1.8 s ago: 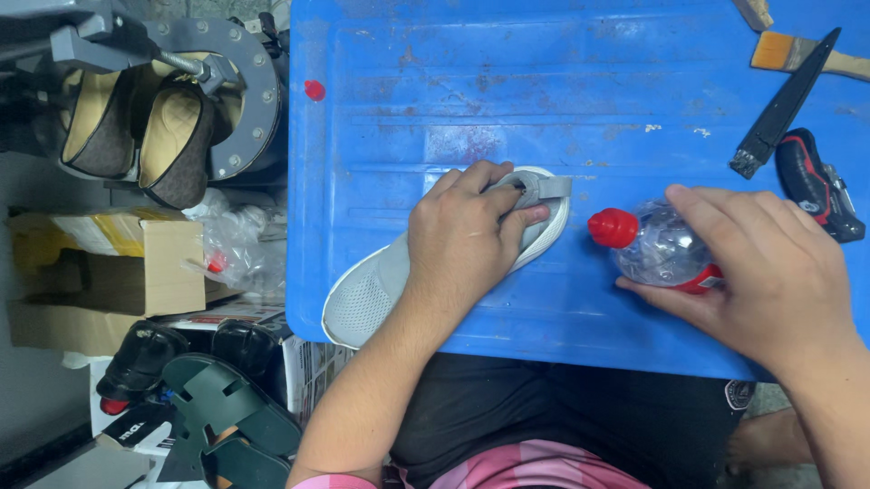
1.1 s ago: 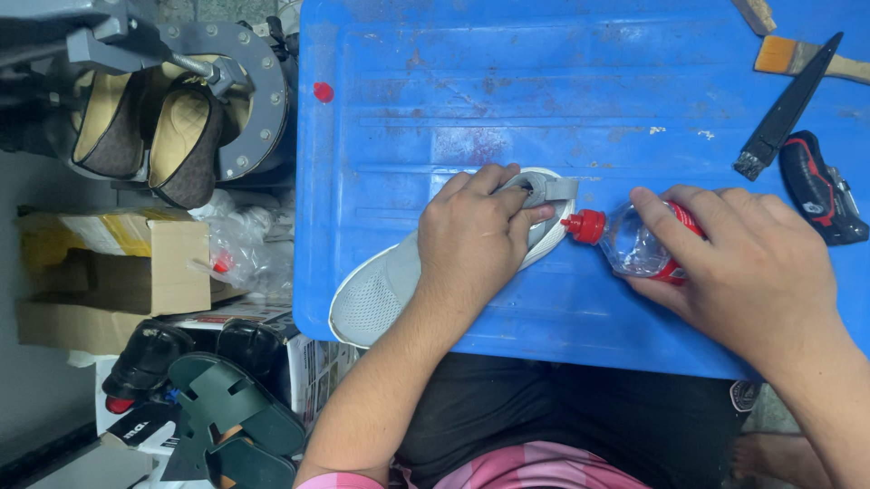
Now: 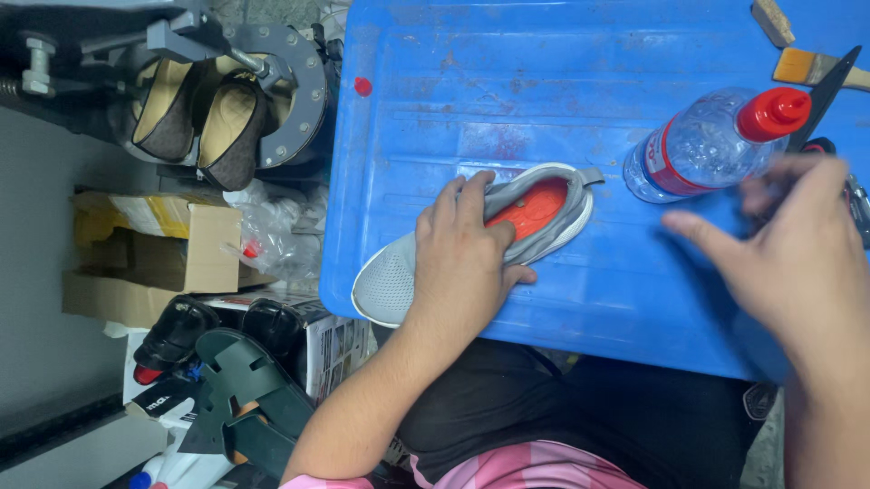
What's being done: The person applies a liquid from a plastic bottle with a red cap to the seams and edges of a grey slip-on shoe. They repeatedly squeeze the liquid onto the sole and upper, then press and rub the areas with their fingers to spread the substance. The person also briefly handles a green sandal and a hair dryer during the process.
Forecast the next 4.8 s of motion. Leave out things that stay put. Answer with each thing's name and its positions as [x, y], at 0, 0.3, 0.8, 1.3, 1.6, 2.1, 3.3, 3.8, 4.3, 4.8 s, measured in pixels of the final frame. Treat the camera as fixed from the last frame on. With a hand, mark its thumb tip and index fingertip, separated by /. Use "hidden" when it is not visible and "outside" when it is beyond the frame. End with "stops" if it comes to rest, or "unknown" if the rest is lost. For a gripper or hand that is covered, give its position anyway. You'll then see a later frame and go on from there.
grey slip-on shoe with white sole: [472, 244] [470, 248] [457, 247] [451, 249] [451, 241] [483, 215] [526, 267] [525, 267] [524, 271] [524, 276]
left hand: [533, 280]/[508, 237] [530, 277]/[512, 236] [520, 250]/[492, 236] [510, 241]/[487, 238] [508, 232]/[486, 225] [506, 227]/[474, 222] [516, 239]/[512, 224] [510, 241]/[508, 223] [504, 256]/[504, 240] [498, 278]/[497, 248]
right hand: [667, 234]/[769, 178] [552, 262]/[545, 201] [528, 231]/[524, 205] [521, 219]/[537, 219] [520, 214]/[542, 173] [505, 251]/[498, 197] [506, 195]/[492, 187] [497, 198]/[489, 188] [493, 191]/[481, 185] [504, 186]/[484, 177]

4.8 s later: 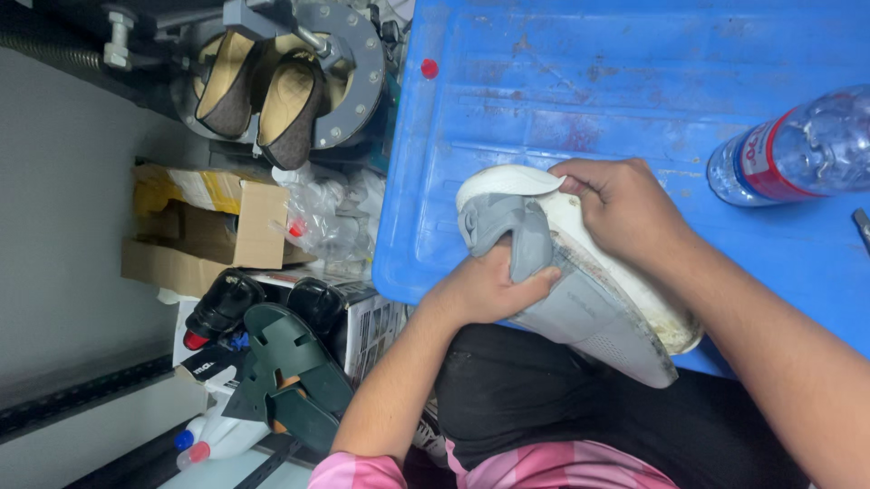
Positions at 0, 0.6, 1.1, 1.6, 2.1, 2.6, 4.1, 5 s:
grey slip-on shoe with white sole: [580, 281] [580, 305] [594, 299] [573, 301] [577, 295] [579, 299] [600, 344] [562, 339]
left hand: [553, 281]/[552, 249] [569, 209]/[570, 204] [580, 239]/[580, 230] [570, 258]/[561, 268] [572, 227]/[579, 235] [580, 246]/[570, 262] [611, 268]/[615, 255] [628, 274]/[592, 276]
right hand: [566, 184]/[544, 173] [575, 235]/[575, 175] [613, 208]/[576, 171] [608, 199]/[576, 172] [565, 201]/[546, 160] [581, 185]/[547, 159] [610, 250]/[583, 208] [624, 243]/[611, 212]

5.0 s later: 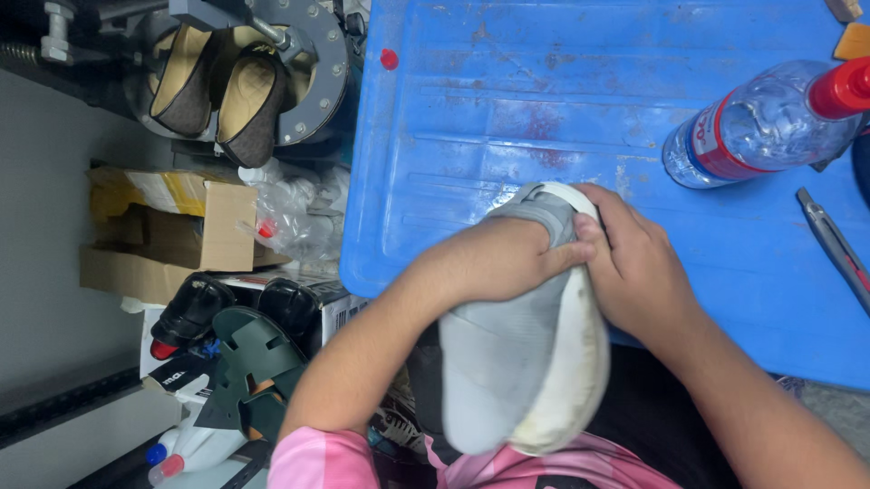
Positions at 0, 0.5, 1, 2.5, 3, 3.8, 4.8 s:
grey slip-on shoe with white sole: [527, 319] [469, 257] [483, 255] [479, 248] [480, 251] [478, 253] [534, 292]
clear plastic bottle with red cap: [753, 126] [753, 126] [769, 154] [709, 248] [705, 236] [745, 151] [742, 146]
left hand: [586, 252]/[555, 257] [561, 268]/[563, 255] [638, 271]/[579, 256] [596, 229]/[577, 232] [587, 231]/[565, 237] [586, 296]/[569, 247] [578, 216]/[543, 221]
right hand: [581, 222]/[569, 192] [707, 215]/[854, 152] [711, 201]/[834, 110] [702, 290]/[702, 204] [706, 278]/[698, 191] [688, 195]/[804, 103] [575, 222]/[591, 170]

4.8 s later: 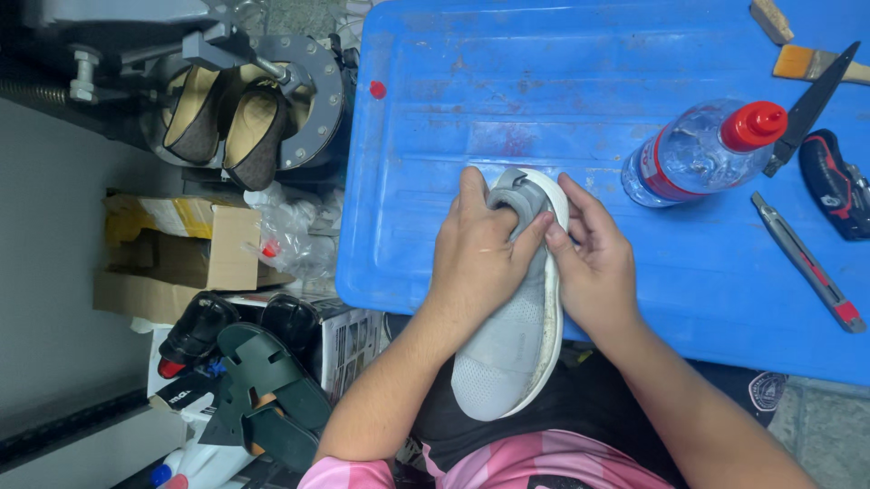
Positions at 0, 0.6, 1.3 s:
left hand: [549, 220]/[518, 227] [528, 202]/[500, 214] [539, 215]/[522, 247]
right hand: [549, 226]/[561, 176] [535, 175]/[522, 161] [533, 189]/[519, 168]

